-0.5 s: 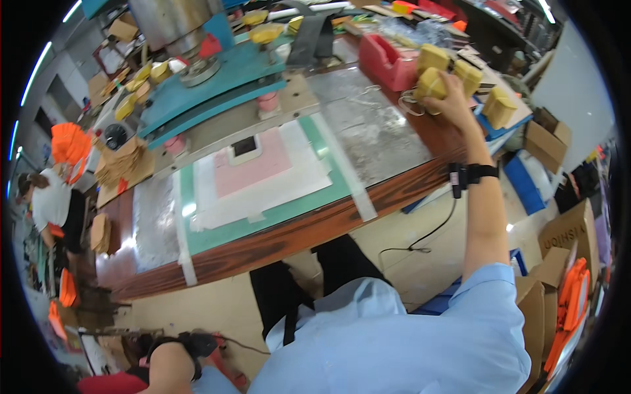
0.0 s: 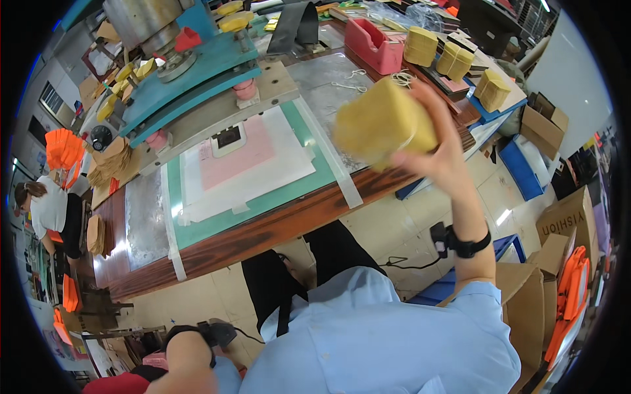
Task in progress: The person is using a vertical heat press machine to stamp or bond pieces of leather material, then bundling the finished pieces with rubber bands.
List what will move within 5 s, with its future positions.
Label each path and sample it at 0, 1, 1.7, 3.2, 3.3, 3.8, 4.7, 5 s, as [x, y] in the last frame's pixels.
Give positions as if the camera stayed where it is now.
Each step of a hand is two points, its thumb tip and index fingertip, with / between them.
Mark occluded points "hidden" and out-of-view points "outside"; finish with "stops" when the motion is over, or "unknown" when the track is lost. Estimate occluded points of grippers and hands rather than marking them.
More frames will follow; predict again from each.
stack of yellow leather pieces: [385, 125] [197, 202] [201, 193] [216, 225] [219, 220] [213, 222] [214, 208] [208, 210]
white rubber band: hidden [201, 211] [208, 212] [204, 207] [208, 203] [309, 129] [397, 79] hidden
right hand: [393, 155]/[409, 85] [239, 218]/[234, 207] [241, 228]/[248, 219] [242, 191]/[258, 203] [241, 195]/[257, 206] [249, 169]/[254, 190] [405, 86]/[408, 80] [395, 107]/[389, 98]

